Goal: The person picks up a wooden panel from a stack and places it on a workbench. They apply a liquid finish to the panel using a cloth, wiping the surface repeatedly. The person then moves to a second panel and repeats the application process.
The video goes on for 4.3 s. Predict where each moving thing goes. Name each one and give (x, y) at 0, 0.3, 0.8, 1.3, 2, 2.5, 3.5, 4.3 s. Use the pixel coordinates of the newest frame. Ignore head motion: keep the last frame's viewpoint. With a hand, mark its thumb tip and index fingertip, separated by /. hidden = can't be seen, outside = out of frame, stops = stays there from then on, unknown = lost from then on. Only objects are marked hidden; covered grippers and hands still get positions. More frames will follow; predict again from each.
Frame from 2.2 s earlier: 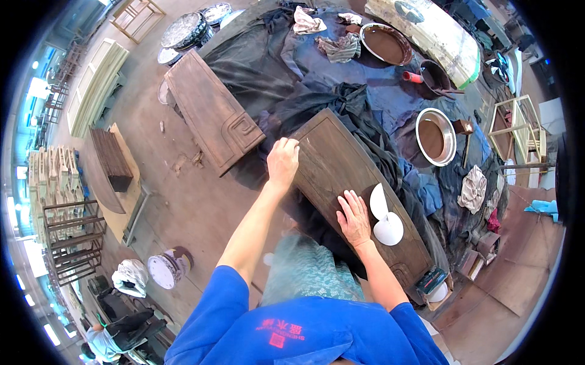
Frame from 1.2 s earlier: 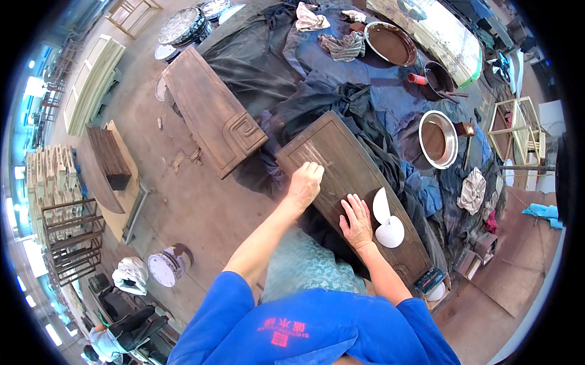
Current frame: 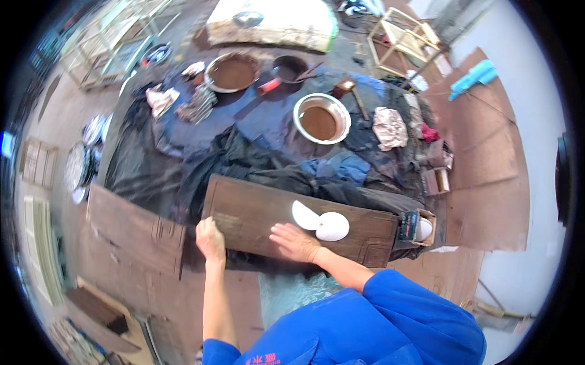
left hand: (215, 224)/(215, 220) (241, 231)/(239, 229) (238, 224)/(236, 224) (234, 221)/(232, 221) (213, 216)/(212, 217) (226, 219)/(224, 219) (214, 215)/(214, 216) (222, 217)/(222, 216)

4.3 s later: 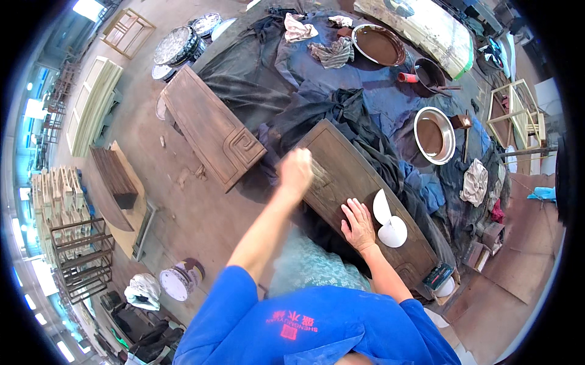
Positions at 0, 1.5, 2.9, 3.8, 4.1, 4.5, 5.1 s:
folded white sandpaper piece: (381, 207) (381, 207) (324, 186) (318, 190) (307, 177) (327, 196) (302, 172)
left hand: (308, 161)/(308, 160) (351, 244)/(351, 241) (310, 217)/(306, 217) (288, 185)/(279, 173) (286, 176)/(278, 163) stops
right hand: (344, 222)/(344, 206) (451, 275)/(453, 274) (340, 184)/(333, 170) (329, 210)/(318, 195) (313, 196)/(304, 182) (328, 219)/(324, 198) (310, 191)/(302, 177)

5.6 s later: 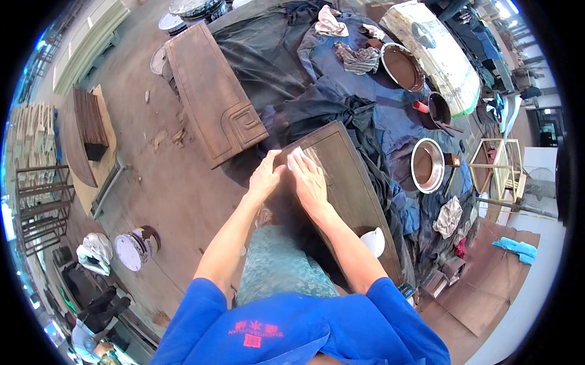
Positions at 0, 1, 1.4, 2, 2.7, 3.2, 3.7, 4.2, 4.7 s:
folded white sandpaper piece: (296, 155) (311, 155) (308, 147) (309, 179) (312, 187) (307, 150) (320, 163) (327, 172) (316, 164)
right hand: (301, 180)/(296, 164) (317, 176)/(309, 160) (314, 172)/(306, 156) (313, 195)/(303, 179) (315, 197)/(308, 180) (315, 174)/(306, 157) (323, 162)/(322, 141) (323, 172)/(329, 167) (312, 153)/(322, 151)

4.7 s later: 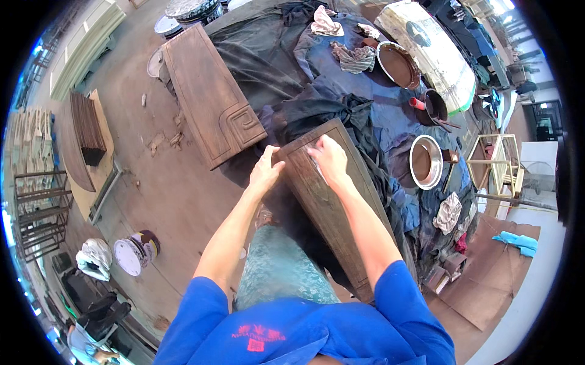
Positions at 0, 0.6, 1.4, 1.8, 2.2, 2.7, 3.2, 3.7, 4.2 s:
folded white sandpaper piece: (316, 163) (315, 163) (326, 178) (320, 170) (376, 252) (357, 222) (401, 229) (400, 240) (400, 242)
round white sanding disc: (380, 239) (380, 239) (380, 239) (380, 239) (380, 239) (384, 247) (417, 248) (404, 254) (396, 249)
left hand: (283, 164)/(277, 151) (286, 165)/(280, 151) (287, 165)/(281, 152) (288, 166)/(281, 152) (274, 177)/(273, 160) (313, 222)/(305, 218) (307, 254)/(304, 246) (293, 263)/(293, 256) (294, 260)/(293, 253)
right hand: (312, 153)/(322, 150) (311, 151)/(321, 150) (315, 159)/(324, 159) (306, 152)/(314, 151) (383, 236)/(383, 237) (359, 239)/(364, 237) (401, 247)/(406, 246) (401, 264)/(410, 259) (308, 311)/(308, 307)

